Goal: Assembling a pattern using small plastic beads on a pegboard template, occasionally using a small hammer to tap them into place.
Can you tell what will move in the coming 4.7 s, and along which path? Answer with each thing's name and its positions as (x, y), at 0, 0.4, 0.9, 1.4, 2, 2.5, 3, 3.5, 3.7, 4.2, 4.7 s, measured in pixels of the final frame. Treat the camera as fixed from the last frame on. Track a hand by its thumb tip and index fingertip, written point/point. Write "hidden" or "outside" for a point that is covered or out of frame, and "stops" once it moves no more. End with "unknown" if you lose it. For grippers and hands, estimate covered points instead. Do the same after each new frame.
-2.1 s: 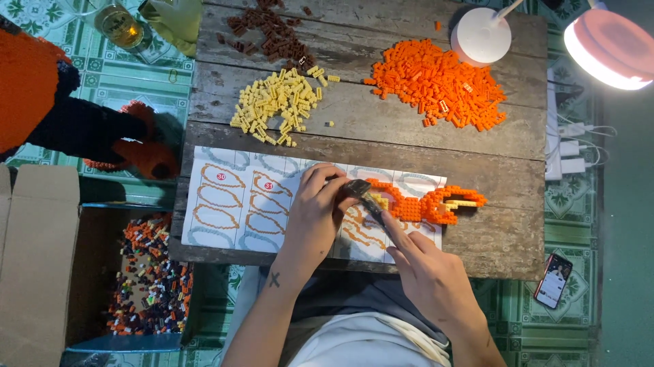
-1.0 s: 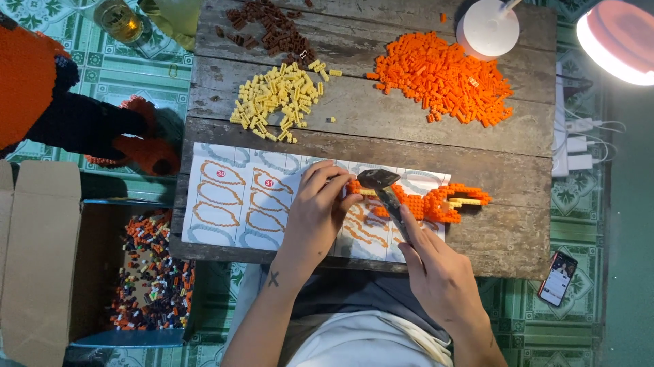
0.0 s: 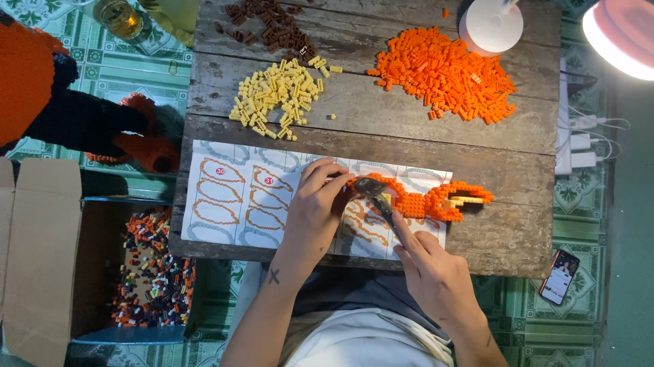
small hammer with speckled handle: (387, 214) (384, 207) (385, 206) (390, 207) (404, 205) (405, 207) (413, 206) (417, 211) (424, 216) (432, 221) (430, 224)
left hand: (351, 196)/(354, 176) (351, 192)/(352, 176) (356, 192)/(352, 181) (365, 197)/(352, 173) (347, 200)/(354, 176) (358, 193)/(356, 174) (348, 202)/(356, 177) (358, 197)/(356, 177) stops
right hand: (401, 251)/(394, 212) (397, 245)/(390, 206) (396, 242)/(390, 205) (401, 243)/(399, 205) (412, 242)/(411, 202) (412, 243)/(412, 205) (419, 243)/(420, 206) (421, 249)/(421, 210) (428, 251)/(431, 217) (436, 255)/(439, 222) (436, 259)/(436, 223)

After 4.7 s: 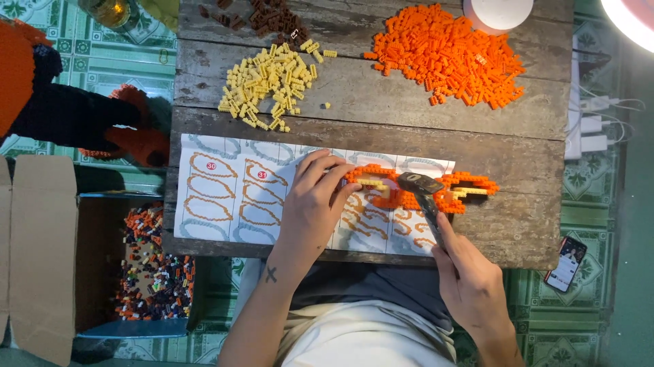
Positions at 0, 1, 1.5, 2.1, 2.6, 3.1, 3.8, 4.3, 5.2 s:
small hammer with speckled handle: (432, 215) (438, 235) (429, 236) (423, 238) (413, 235) (423, 223) (421, 217) (408, 211) (452, 220)
right hand: (438, 251)/(438, 215) (442, 264)/(444, 231) (433, 269)/(433, 236) (432, 271)/(427, 237) (424, 267)/(418, 233) (434, 261)/(430, 222) (430, 254)/(428, 217) (419, 250)/(413, 212) (455, 258)/(464, 225)

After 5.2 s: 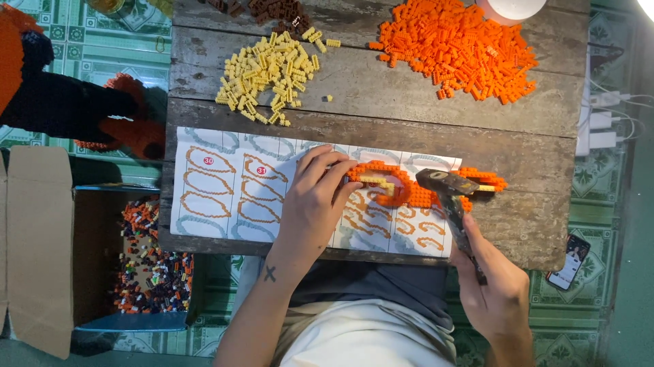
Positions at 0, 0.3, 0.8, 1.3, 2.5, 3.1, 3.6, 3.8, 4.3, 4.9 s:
small hammer with speckled handle: (456, 217) (451, 227) (451, 237) (464, 231) (454, 229) (442, 209) (419, 199) (403, 196) (393, 206) (411, 213)
right hand: (458, 257)/(468, 223) (460, 269)/(460, 231) (461, 280)/(457, 240) (465, 270)/(472, 240) (457, 265)/(460, 235) (449, 249)/(451, 217) (428, 239)/(425, 204) (412, 235)/(406, 204) (407, 245)/(399, 215) (420, 250)/(416, 222)

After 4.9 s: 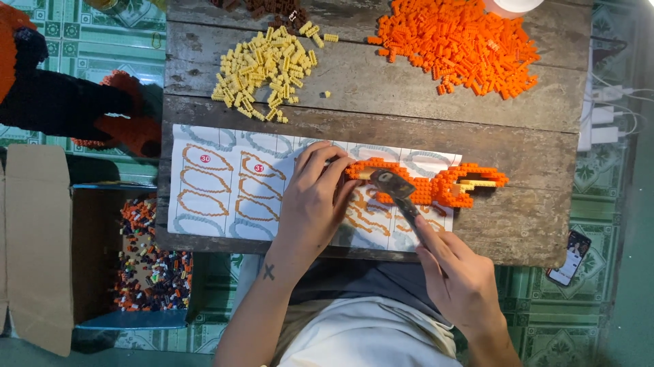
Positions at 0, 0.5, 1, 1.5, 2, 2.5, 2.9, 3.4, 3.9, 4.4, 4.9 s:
small hammer with speckled handle: (411, 214) (467, 228) (520, 196) (517, 191) (520, 201) stops
orange and yellow brick assembly with two loops: (421, 191) (426, 191) (453, 184) (475, 177) (479, 186) (481, 172) (484, 166) (478, 167) (497, 147) outside outside
left hand: (355, 182)/(351, 162) (355, 183)/(352, 163) (351, 180)/(358, 147) (373, 199)/(376, 156) (368, 203)/(369, 155) (356, 189)/(364, 159) (367, 208)/(365, 168) (382, 204)/(390, 143) (354, 156)/(397, 126) outside (368, 51)/(368, 43)
right hand: (422, 248)/(418, 221) (471, 253)/(487, 224) (518, 230)/(533, 193) (508, 219)/(530, 185) (445, 221)/(459, 171) (457, 212)/(489, 164) (465, 206)/(493, 168) (453, 209)/(483, 171) (435, 219)/(472, 166) (436, 208)/(433, 179) (436, 198)/(433, 168)

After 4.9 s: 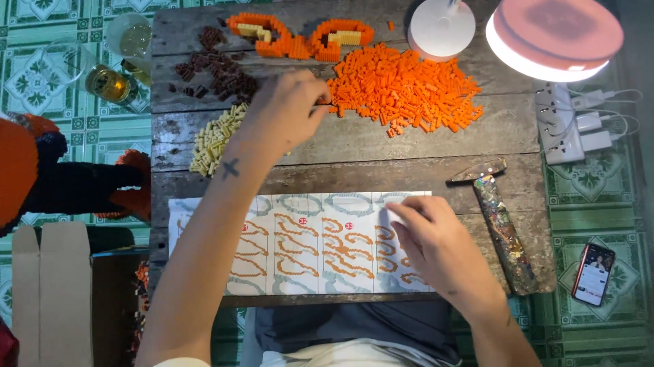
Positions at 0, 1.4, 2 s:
small orange brick: (331, 108) (351, 250) (363, 243)
left hand: (323, 108)/(323, 101) (349, 262)/(347, 249) (360, 252)/(359, 241)
right hand: (397, 233)/(388, 206) (334, 167)/(329, 157) (391, 237)/(385, 226)

